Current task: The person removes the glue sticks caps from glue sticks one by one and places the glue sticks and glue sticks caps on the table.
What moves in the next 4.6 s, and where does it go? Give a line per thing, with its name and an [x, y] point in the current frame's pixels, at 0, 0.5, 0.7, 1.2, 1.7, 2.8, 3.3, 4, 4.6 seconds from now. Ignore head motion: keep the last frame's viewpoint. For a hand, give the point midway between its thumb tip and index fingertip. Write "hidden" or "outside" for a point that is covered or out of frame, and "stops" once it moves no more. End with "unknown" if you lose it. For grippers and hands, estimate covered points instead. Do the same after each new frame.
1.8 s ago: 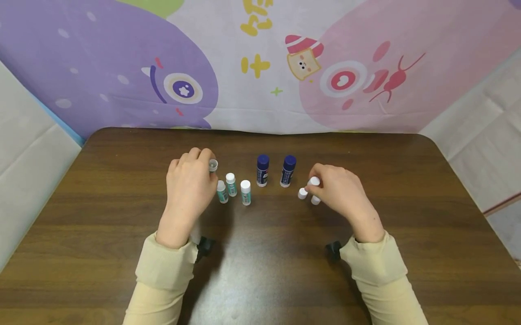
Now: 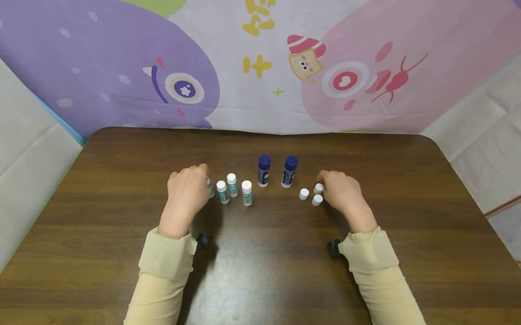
green glue stick: [247, 196] [247, 196] [247, 196] [247, 196] [247, 196] [262, 187] [259, 187] [255, 179] [241, 174]
white glue stick cap: [247, 186] [247, 186] [247, 186] [247, 186] [247, 186] [282, 183] [279, 185] [286, 182] [301, 176]
left hand: [204, 181] [209, 171] [218, 168] [231, 177] [238, 189] [267, 188] [263, 188] [254, 181] [240, 176]
right hand: [317, 184] [292, 179] [274, 185] [252, 184] [244, 185] [269, 183] [267, 188] [272, 182] [289, 177]

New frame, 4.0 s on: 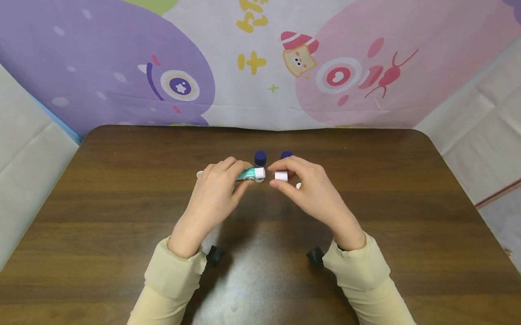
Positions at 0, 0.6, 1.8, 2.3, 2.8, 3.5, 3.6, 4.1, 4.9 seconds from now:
green glue stick: [251, 174] [237, 170] [211, 188] [212, 196] stops
white glue stick cap: [281, 177] [296, 171] [321, 181] [324, 190] [324, 191] hidden hidden hidden hidden
dark blue glue stick cap: [287, 155] [287, 155] [287, 155] [287, 155] [287, 155] [287, 155] [287, 155] [287, 155] [290, 170]
left hand: [250, 176] [236, 171] [206, 182] [205, 190] [203, 193] [210, 187] [211, 185] [239, 176] [252, 185]
right hand: [267, 177] [284, 172] [314, 179] [319, 188] [320, 190] [312, 168] [304, 164] [276, 165] [281, 172]

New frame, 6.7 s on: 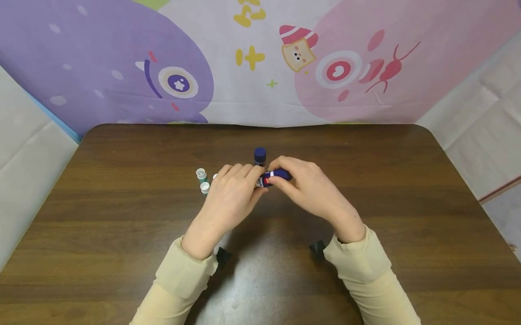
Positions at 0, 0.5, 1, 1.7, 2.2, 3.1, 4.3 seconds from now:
dark blue glue stick: [263, 181] [260, 177] [254, 169] [246, 178] [246, 188] [241, 188] hidden
dark blue glue stick cap: [282, 175] [288, 169] [290, 172] [293, 179] [290, 191] [291, 197] [291, 200]
left hand: [261, 180] [252, 177] [249, 169] [243, 175] [243, 183] [235, 180] [243, 166]
right hand: [266, 177] [272, 171] [279, 175] [284, 179] [282, 192] [287, 195] [259, 157]

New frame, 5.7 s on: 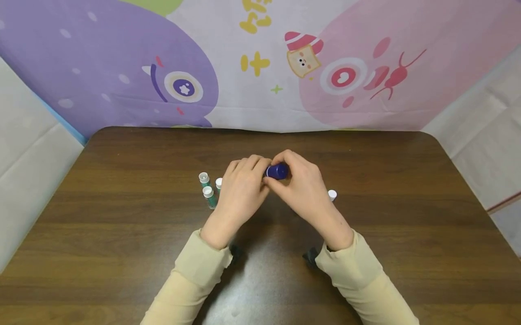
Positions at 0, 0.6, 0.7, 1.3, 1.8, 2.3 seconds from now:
dark blue glue stick cap: [278, 171] [280, 170] [281, 168] [284, 171] [284, 181] [282, 191]
left hand: [266, 171] [265, 171] [264, 171] [258, 174] [257, 178] [257, 181]
right hand: [267, 172] [268, 171] [268, 170] [276, 170] [278, 178] [279, 188]

